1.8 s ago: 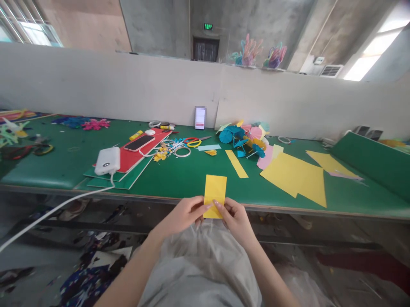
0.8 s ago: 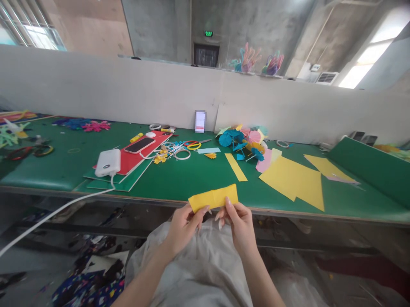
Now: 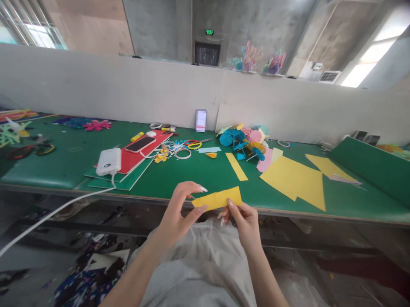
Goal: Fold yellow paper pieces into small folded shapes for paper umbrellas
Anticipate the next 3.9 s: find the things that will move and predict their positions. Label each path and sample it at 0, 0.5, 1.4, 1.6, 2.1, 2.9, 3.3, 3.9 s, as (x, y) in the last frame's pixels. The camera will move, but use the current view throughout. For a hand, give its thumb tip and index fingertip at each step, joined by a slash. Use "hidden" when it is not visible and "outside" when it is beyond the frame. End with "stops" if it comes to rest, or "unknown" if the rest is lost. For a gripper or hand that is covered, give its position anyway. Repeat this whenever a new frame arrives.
small folded yellow paper: (217, 200) (217, 201) (213, 211) (212, 212) (219, 203) (216, 196) (218, 195) (217, 193)
left hand: (202, 205)/(202, 192) (204, 204)/(212, 204) (211, 216)/(216, 211) (210, 215)/(217, 209) (190, 193)/(192, 200) (211, 206)/(205, 223) (213, 203)/(206, 224) (215, 202)/(217, 213)
right hand: (229, 201)/(224, 216) (226, 203)/(222, 214) (221, 208)/(221, 221) (221, 209)/(216, 216) (231, 199)/(228, 214) (226, 198)/(222, 213) (227, 199)/(222, 216) (225, 195)/(219, 217)

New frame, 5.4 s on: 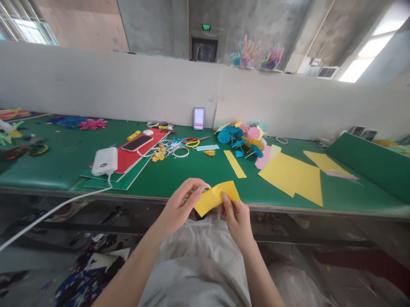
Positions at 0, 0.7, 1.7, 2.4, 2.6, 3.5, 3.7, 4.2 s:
small folded yellow paper: (217, 196) (215, 204) (220, 209) (224, 199) (226, 194) (222, 194) (222, 192) (225, 189)
left hand: (201, 187)/(208, 190) (210, 202)/(219, 202) (221, 213)/(220, 210) (202, 196)/(207, 201) (222, 226)/(223, 222) (223, 206)/(224, 210) (223, 203)/(222, 209) (227, 199)/(222, 199)
right hand: (224, 196)/(222, 214) (225, 196)/(228, 213) (229, 199)/(231, 215) (242, 193)/(238, 209) (244, 191)/(239, 207) (235, 196)/(230, 211) (232, 195)/(227, 211) (231, 196)/(225, 211)

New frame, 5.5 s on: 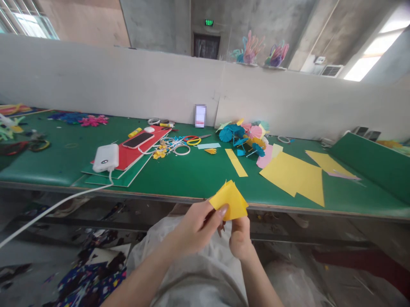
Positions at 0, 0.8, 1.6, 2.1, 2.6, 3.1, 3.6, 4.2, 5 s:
small folded yellow paper: (229, 201) (237, 214) (227, 206) (220, 199) (219, 199) (218, 200) (215, 208) (225, 211) (214, 215)
left hand: (225, 208)/(219, 226) (225, 209)/(225, 216) (221, 204)/(210, 215) (219, 197)/(209, 208) (218, 201)/(210, 209) (218, 201)/(210, 208) (222, 205)/(212, 213) (182, 169)/(179, 180) (209, 205)/(206, 216)
right hand: (234, 232)/(218, 228) (219, 221)/(218, 230) (215, 216)/(213, 230) (219, 202)/(217, 220) (219, 203)/(216, 219) (218, 204)/(214, 218) (215, 214)/(212, 230) (222, 215)/(223, 237) (216, 208)/(214, 222)

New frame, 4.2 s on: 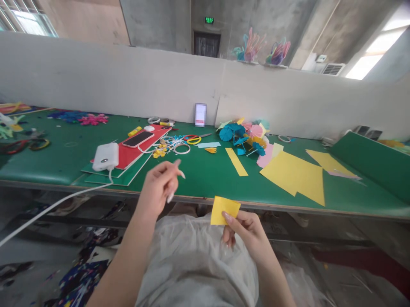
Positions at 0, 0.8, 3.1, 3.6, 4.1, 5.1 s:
small folded yellow paper: (225, 211) (214, 214) (208, 206) (213, 211) (211, 213) (213, 211)
left hand: (182, 168)/(179, 180) (209, 204)/(206, 216) (204, 198)/(200, 208) (208, 209)/(207, 211) (210, 210)/(209, 217) (211, 214)/(208, 236)
right hand: (222, 214)/(223, 237) (216, 208)/(214, 221) unknown

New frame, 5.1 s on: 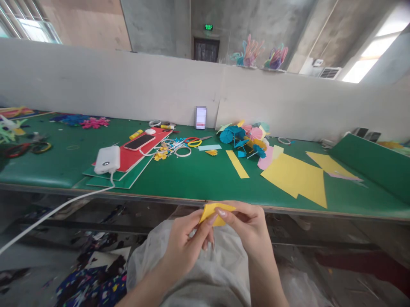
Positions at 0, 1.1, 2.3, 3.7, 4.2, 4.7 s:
small folded yellow paper: (217, 213) (218, 217) (217, 217) (217, 205) (218, 202) (225, 200)
left hand: (214, 216)/(212, 239) (222, 214)/(225, 225) (220, 214)/(225, 212) (212, 197)/(209, 203) (220, 203)/(222, 223) (190, 175)/(196, 169)
right hand: (216, 212)/(212, 210) (226, 199)/(208, 205) (218, 201)/(206, 201) (218, 212)/(207, 227) (218, 209)/(207, 235) (224, 205)/(211, 220)

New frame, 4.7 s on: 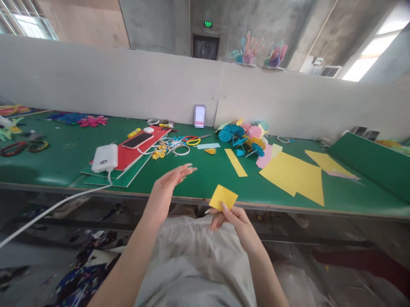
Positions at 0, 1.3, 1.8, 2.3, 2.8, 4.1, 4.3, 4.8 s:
small folded yellow paper: (223, 199) (223, 190) (218, 186) (204, 187) (205, 188) (214, 198) (213, 199) (227, 196)
left hand: (188, 174)/(194, 168) (195, 190)/(198, 176) (207, 204)/(215, 202) (204, 197)/(200, 208) (204, 199)/(202, 219) (214, 210)/(211, 230) (212, 209)/(211, 226) (220, 219)/(218, 237)
right hand: (222, 204)/(208, 218) (219, 197)/(207, 209) (213, 195)/(205, 201) (202, 203)/(193, 201) (205, 202)/(200, 215) (217, 187)/(211, 201) (216, 187)/(207, 196) (227, 181)/(221, 194)

